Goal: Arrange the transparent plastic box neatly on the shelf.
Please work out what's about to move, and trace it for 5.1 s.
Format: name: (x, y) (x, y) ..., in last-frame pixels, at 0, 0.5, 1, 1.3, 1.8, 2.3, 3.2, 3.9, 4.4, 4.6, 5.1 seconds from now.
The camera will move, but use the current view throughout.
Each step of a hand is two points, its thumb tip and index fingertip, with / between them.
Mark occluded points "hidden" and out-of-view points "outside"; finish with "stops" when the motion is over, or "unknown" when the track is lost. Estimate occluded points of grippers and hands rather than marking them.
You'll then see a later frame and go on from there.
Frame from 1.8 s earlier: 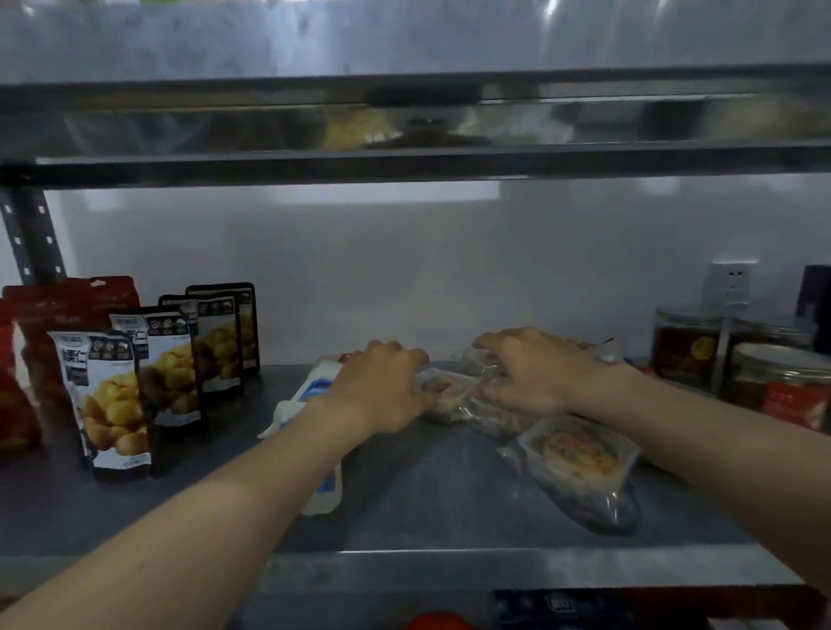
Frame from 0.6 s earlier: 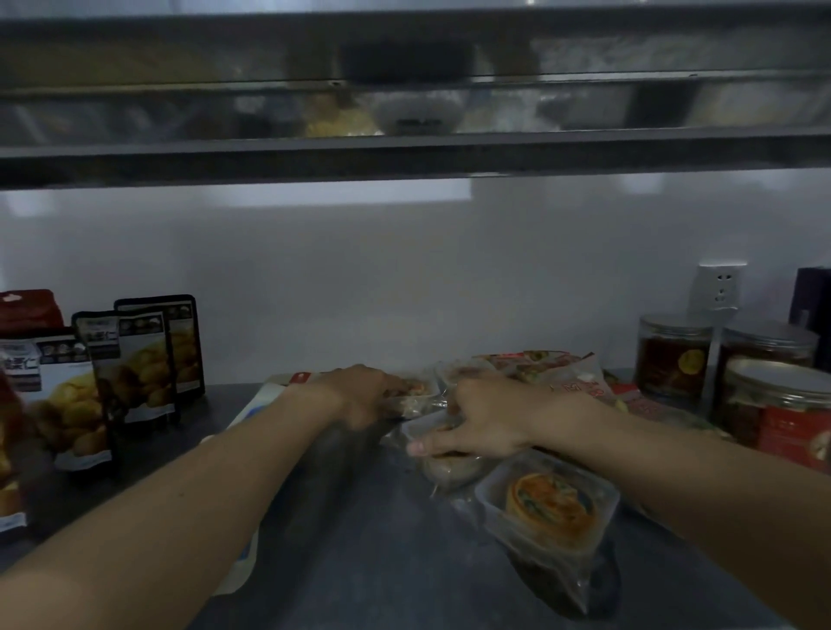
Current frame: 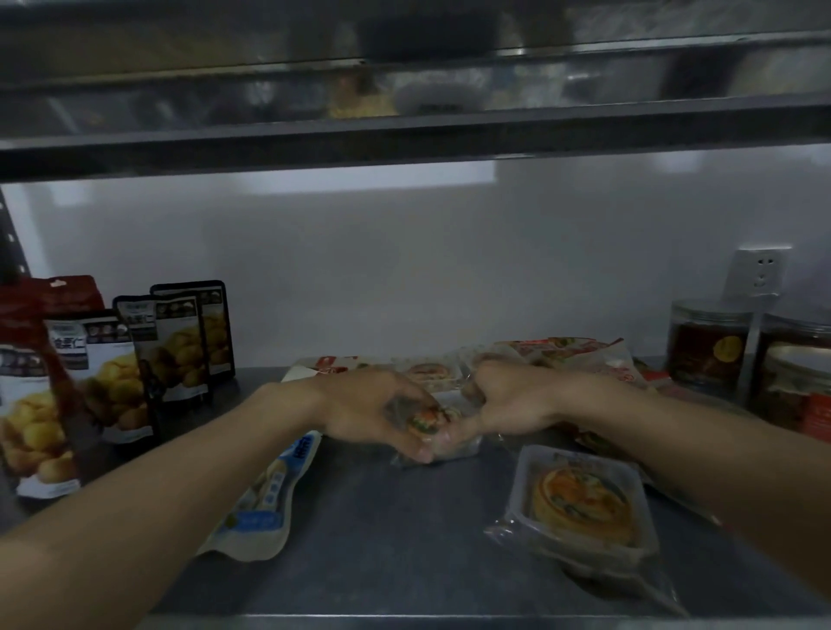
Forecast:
clear plastic pastry box: (432, 423) (440, 419) (445, 416) (434, 399) stops
clear plastic pastry box: (582, 504) (582, 504) (577, 507) (524, 504) (490, 505) (453, 482) (437, 450) stops
clear plastic pastry box: (483, 361) (483, 361) (483, 361) (483, 361) (483, 361) (483, 361) (483, 361) (492, 359) (487, 359) (484, 326) (492, 331)
left hand: (437, 455)/(442, 405) (425, 437)/(433, 397) (442, 448)/(446, 402) (431, 468)/(449, 408) (479, 561)/(504, 461) (440, 525)/(453, 458) (431, 500)/(445, 394) (489, 370)/(478, 324) (481, 376)/(481, 325) (477, 346)/(474, 290) (488, 341)/(485, 275)
right hand: (429, 439)/(485, 417) (472, 429)/(474, 385) (574, 518)/(519, 452) (503, 517)/(460, 448) (541, 591)/(498, 453) (472, 542)/(454, 429) (441, 491)/(433, 390) (500, 377)/(486, 323) (504, 378)/(485, 331) (498, 351)/(486, 292) (504, 350)/(492, 285)

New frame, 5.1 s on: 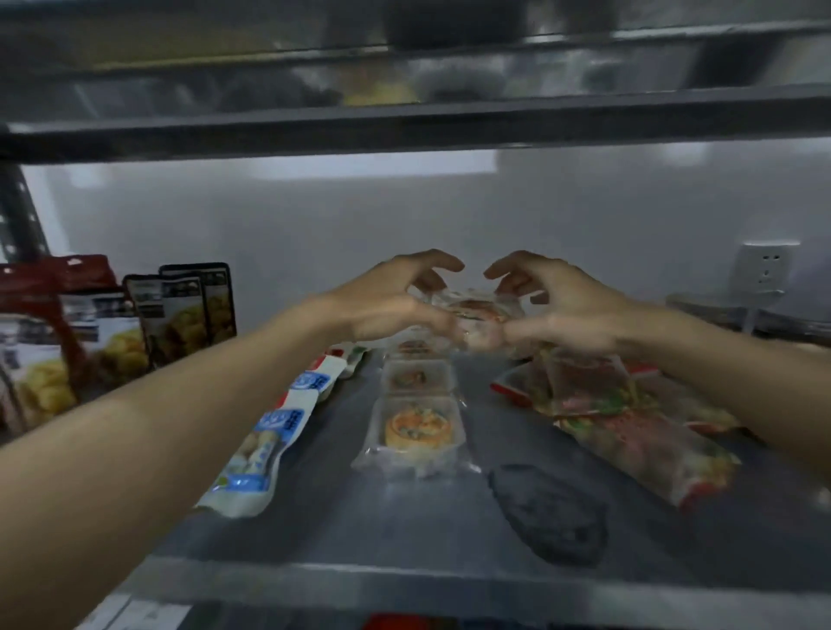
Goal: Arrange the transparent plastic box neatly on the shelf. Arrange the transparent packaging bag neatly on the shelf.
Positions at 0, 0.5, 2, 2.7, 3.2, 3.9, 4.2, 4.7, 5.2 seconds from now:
clear plastic pastry box: (476, 318) (400, 517) (411, 498) (412, 498) (415, 510) stops
clear bag of dried longan: (588, 382) (588, 382) (588, 382) (588, 382) (588, 382) (588, 382) (602, 370) (633, 329) (718, 405)
left hand: (466, 326)/(471, 264) (377, 546)/(406, 415) (396, 523)/(397, 413) (402, 539)/(398, 411) (440, 518)/(433, 386) (597, 435)/(566, 341) (612, 378)/(573, 343) (648, 339)/(587, 293) (739, 385)/(697, 358)
right hand: (480, 335)/(477, 273) (396, 570)/(416, 425) (398, 548)/(411, 423) (398, 556)/(411, 415) (445, 517)/(467, 380) (613, 404)/(630, 319) (596, 376)/(610, 338) (651, 357)/(672, 287) (755, 403)/(714, 352)

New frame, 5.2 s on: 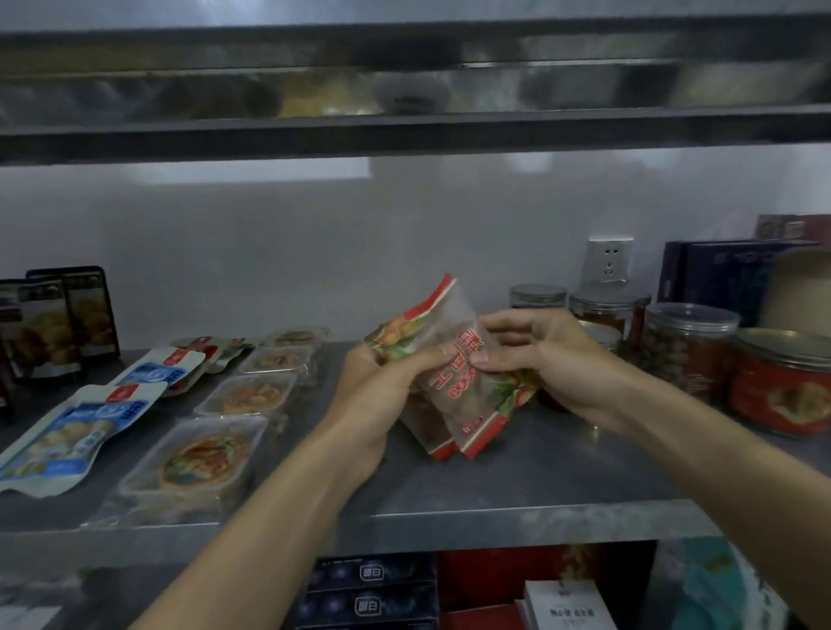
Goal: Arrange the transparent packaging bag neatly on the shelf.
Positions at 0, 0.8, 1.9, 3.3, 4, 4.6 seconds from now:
clear bag of dried longan: (451, 368) (473, 350) (491, 403) (503, 441) stops
clear bag of dried longan: (428, 429) (428, 429) (409, 437) (404, 448) stops
clear bag of dried longan: (387, 363) (387, 363) (387, 363) (387, 363) (405, 366) (413, 373)
left hand: (458, 350)/(446, 332) (469, 352)/(464, 347) (431, 462)/(450, 433) (403, 326)/(399, 299) (390, 379)/(383, 360) (419, 372)/(423, 321)
right hand: (472, 363)/(462, 327) (484, 335)/(471, 330) (490, 372)/(504, 346) (417, 330)/(428, 308) (404, 366)/(412, 349) (473, 377)/(476, 358)

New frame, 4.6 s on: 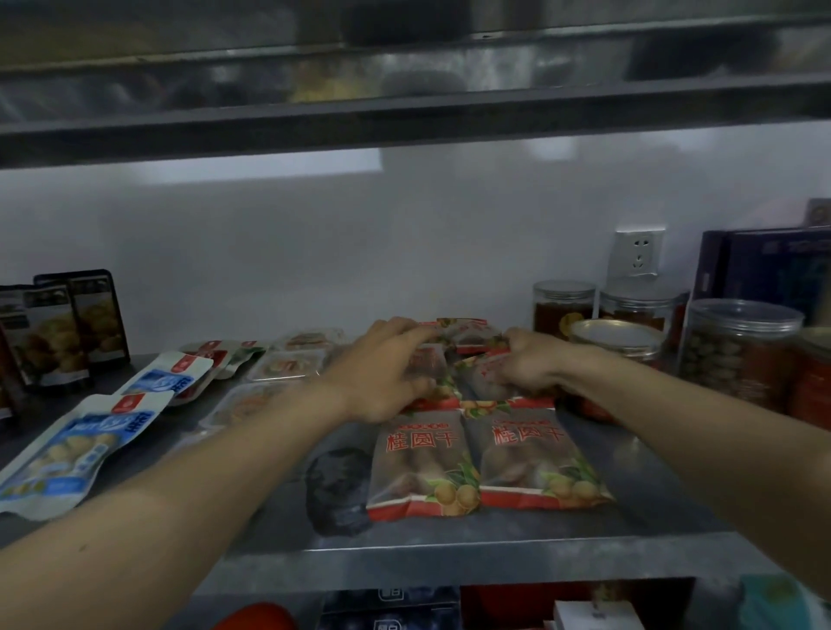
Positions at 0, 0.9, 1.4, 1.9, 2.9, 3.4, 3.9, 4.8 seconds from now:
clear bag of dried longan: (500, 381) (476, 298) (497, 311) (487, 374) (501, 384) stops
left hand: (438, 378)/(441, 321) (480, 298)/(476, 276) (477, 305)/(457, 286) (465, 405)/(438, 353) (422, 347)/(418, 323) (437, 332)/(439, 326) (450, 349)/(442, 340) (434, 320)/(423, 256)
right hand: (496, 382)/(499, 361) (481, 277)/(481, 270) (501, 310)/(530, 267) (477, 350)/(488, 339) (457, 323)/(463, 308) (462, 334)/(461, 326) (441, 341)/(448, 334) (442, 327)/(453, 261)

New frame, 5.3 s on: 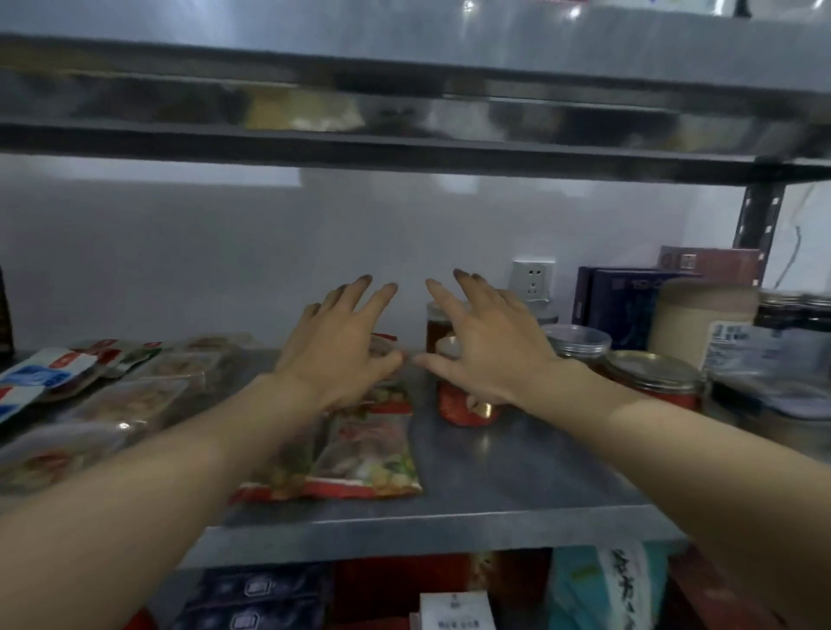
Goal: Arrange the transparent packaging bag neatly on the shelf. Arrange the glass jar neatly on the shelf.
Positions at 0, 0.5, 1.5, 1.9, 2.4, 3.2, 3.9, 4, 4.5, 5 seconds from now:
clear jar with brown and yellow label: (503, 331) (503, 331) (504, 346) (504, 343) (505, 314) (480, 268) (441, 283) (440, 289) (437, 290) (444, 303)
jar with red and gold label: (469, 387) (469, 387) (469, 387) (469, 387) (469, 387) (469, 387) (474, 382) (475, 382) (501, 360) (544, 276)
left hand: (407, 345)/(396, 273) (450, 348)/(437, 291) (478, 322)/(456, 297) (467, 318)/(448, 298) (472, 298)/(459, 267) (488, 276)/(454, 229) (447, 285)/(416, 242) (446, 293)/(414, 248) (443, 297)/(412, 252) (450, 308)/(418, 262)
right hand: (412, 351)/(430, 271) (485, 367)/(498, 294) (486, 334)/(493, 307) (491, 333)/(489, 298) (488, 308)/(492, 267) (472, 258)/(469, 241) (473, 360)/(464, 302) (466, 367)/(456, 317) (484, 355)/(481, 305) (523, 261)/(547, 226)

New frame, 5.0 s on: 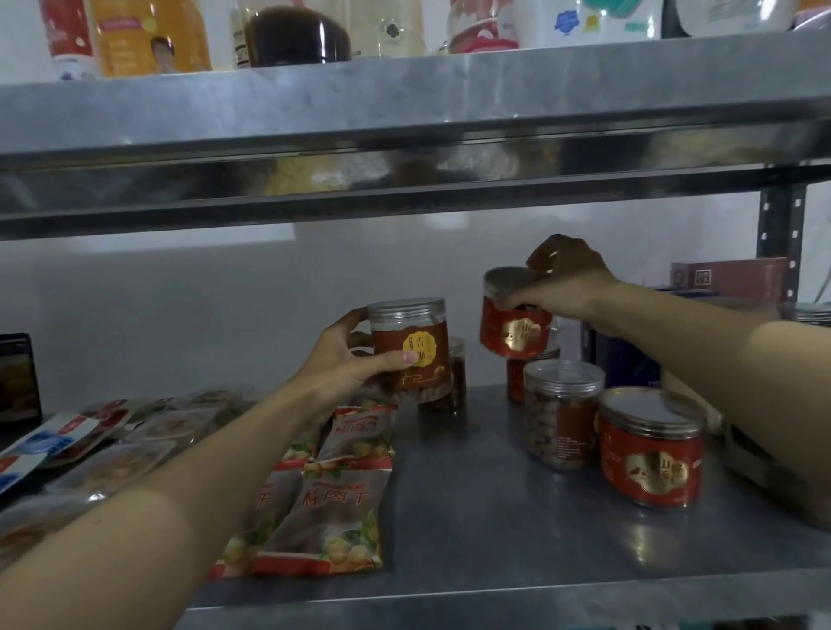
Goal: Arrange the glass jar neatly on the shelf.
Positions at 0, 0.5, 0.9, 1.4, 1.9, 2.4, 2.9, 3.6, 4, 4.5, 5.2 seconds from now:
clear jar with brown and yellow label: (410, 349) (435, 368) (442, 372) (445, 376) (440, 400) (451, 417) (448, 407) (444, 409) stops
jar with red and gold label: (517, 313) (582, 319) (594, 365) (601, 376) stops
clear nut jar with brown label: (562, 414) (562, 414) (562, 414) (562, 414) (562, 414) (562, 414) (562, 414) (562, 414) (562, 414) (563, 413) (546, 390)
left hand: (414, 356)/(389, 308) (444, 374)/(414, 327) (449, 380)/(421, 332) (448, 383)/(425, 333) (446, 413)/(424, 352) (448, 428)/(435, 375) (442, 418)/(430, 368) (441, 422)/(430, 374) (455, 344)/(445, 304) (543, 355)/(532, 321) (546, 386)/(530, 315)
right hand: (495, 298)/(523, 259) (551, 299)/(586, 277) (566, 369)/(586, 353) (557, 326)/(575, 312) (442, 419)/(443, 343) (453, 436)/(455, 368) (447, 424)/(453, 360) (442, 427)/(447, 360) (477, 343)/(482, 287) (533, 358)/(536, 329) (532, 375)/(550, 330)

